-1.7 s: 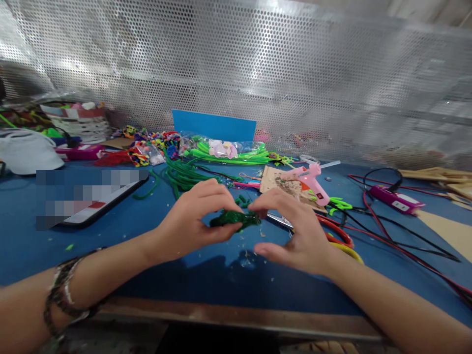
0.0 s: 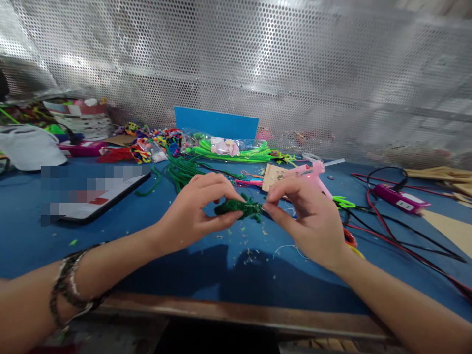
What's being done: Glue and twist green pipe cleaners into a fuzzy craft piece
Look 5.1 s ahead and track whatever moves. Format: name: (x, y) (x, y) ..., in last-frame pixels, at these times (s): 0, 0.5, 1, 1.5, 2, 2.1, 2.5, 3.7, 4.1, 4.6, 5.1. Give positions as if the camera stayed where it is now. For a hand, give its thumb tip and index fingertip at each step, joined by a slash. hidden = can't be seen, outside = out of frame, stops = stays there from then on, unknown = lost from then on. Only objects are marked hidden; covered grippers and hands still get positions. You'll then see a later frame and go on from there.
right hand: (267, 205)/(271, 204) (278, 194)/(274, 209) (254, 215)/(247, 207) (255, 210)/(246, 205) (269, 190)/(259, 193) (271, 189)/(259, 190) (271, 195)/(265, 199) (277, 190)/(271, 197) (275, 191)/(268, 199) (278, 187)/(271, 199) (298, 173)/(299, 193)

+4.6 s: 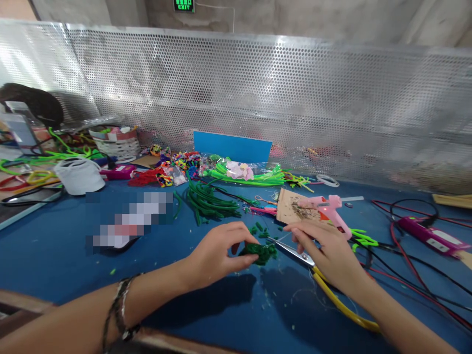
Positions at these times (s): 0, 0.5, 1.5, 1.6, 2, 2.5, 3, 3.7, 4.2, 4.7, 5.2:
dark green pipe cleaner craft piece: (257, 253) (257, 247) (254, 241) (254, 240) (253, 241) (254, 242) (254, 243) (254, 244) (262, 245) (264, 245) (263, 254)
left hand: (258, 257)/(258, 252) (254, 250)/(256, 247) (251, 242)/(253, 240) (251, 241)/(253, 240) (251, 240)/(253, 239) (252, 242)/(254, 241) (252, 243)/(254, 242) (253, 244)/(255, 243) (254, 245)/(255, 243) (256, 250)/(257, 248) (264, 266)/(268, 245)
right hand: (295, 230)/(287, 239) (316, 227)/(317, 244) (305, 224)/(301, 242) (314, 222)/(315, 245) (286, 241)/(280, 238) (293, 239)/(288, 245) (314, 224)/(302, 245) (287, 248)/(279, 253) (283, 240)/(276, 256) (273, 256)/(266, 248) (267, 264)/(266, 273)

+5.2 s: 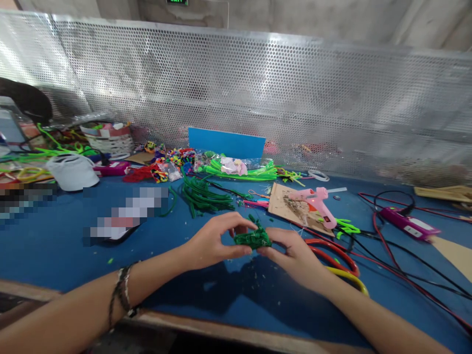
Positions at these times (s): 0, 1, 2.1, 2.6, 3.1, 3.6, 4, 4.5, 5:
dark green pipe cleaner craft piece: (253, 240) (244, 256) (256, 263) (257, 261) (256, 265) (258, 261) (255, 255) (250, 253) (245, 250)
left hand: (253, 249)/(257, 232) (260, 270)/(278, 248) (260, 285)/(241, 271) (260, 268)/(245, 266) (260, 274)/(250, 274) (258, 265)/(253, 260) (255, 258)/(253, 258) (255, 261)/(261, 248) (252, 254)/(255, 256)
right hand: (256, 249)/(256, 257) (248, 262)/(238, 262) (254, 273)/(264, 284) (251, 276)/(260, 279) (253, 278)/(258, 277) (261, 265)/(268, 271) (257, 263)/(261, 262) (260, 260)/(256, 257) (263, 254)/(255, 251)

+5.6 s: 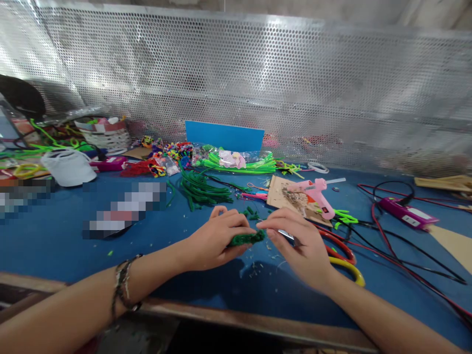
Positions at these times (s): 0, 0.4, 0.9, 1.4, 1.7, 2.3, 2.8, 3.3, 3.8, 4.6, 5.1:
right hand: (267, 231)/(256, 230) (262, 236)/(265, 239) (263, 233)/(256, 238) (262, 239)/(258, 244) (265, 231)/(253, 236) (268, 229)/(260, 236) (260, 240)/(258, 244) (272, 223)/(268, 236) (257, 243)/(251, 238) (278, 224)/(280, 227) (273, 215)/(274, 225)

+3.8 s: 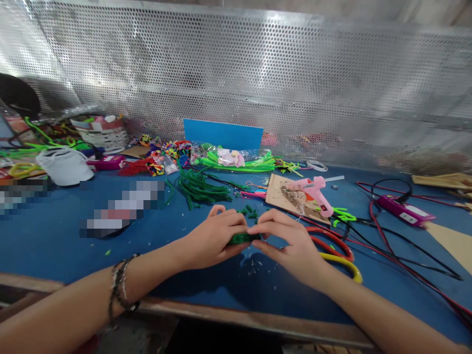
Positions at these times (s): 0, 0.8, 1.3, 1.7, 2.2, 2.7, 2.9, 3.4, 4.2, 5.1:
right hand: (256, 242)/(249, 237) (276, 222)/(279, 226) (272, 214)/(273, 223) (265, 220)/(268, 221) (263, 224)/(258, 229) (253, 240)/(243, 232) (253, 241)/(241, 235) (260, 230)/(256, 233) (263, 224)/(265, 227) (263, 226)/(257, 229)

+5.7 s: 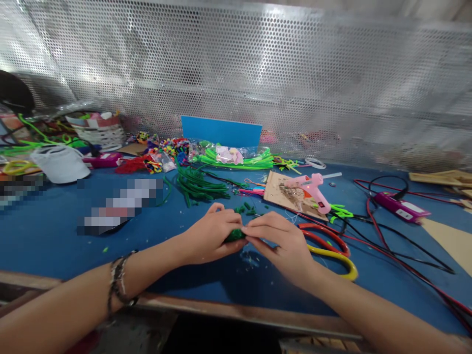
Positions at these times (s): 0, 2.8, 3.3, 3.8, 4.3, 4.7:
dark green pipe cleaner craft piece: (235, 235) (246, 237) (247, 233) (247, 233) (246, 235) (248, 232)
left hand: (243, 240)/(240, 243) (126, 190)/(130, 184) (124, 188)/(132, 183) (128, 191)/(134, 183) (151, 166)/(157, 160) (262, 253)/(262, 233)
right hand: (251, 239)/(240, 234) (255, 230)/(249, 227) (256, 226)/(249, 224) (256, 226)/(250, 224) (255, 229)/(250, 226) (257, 228)/(256, 231)

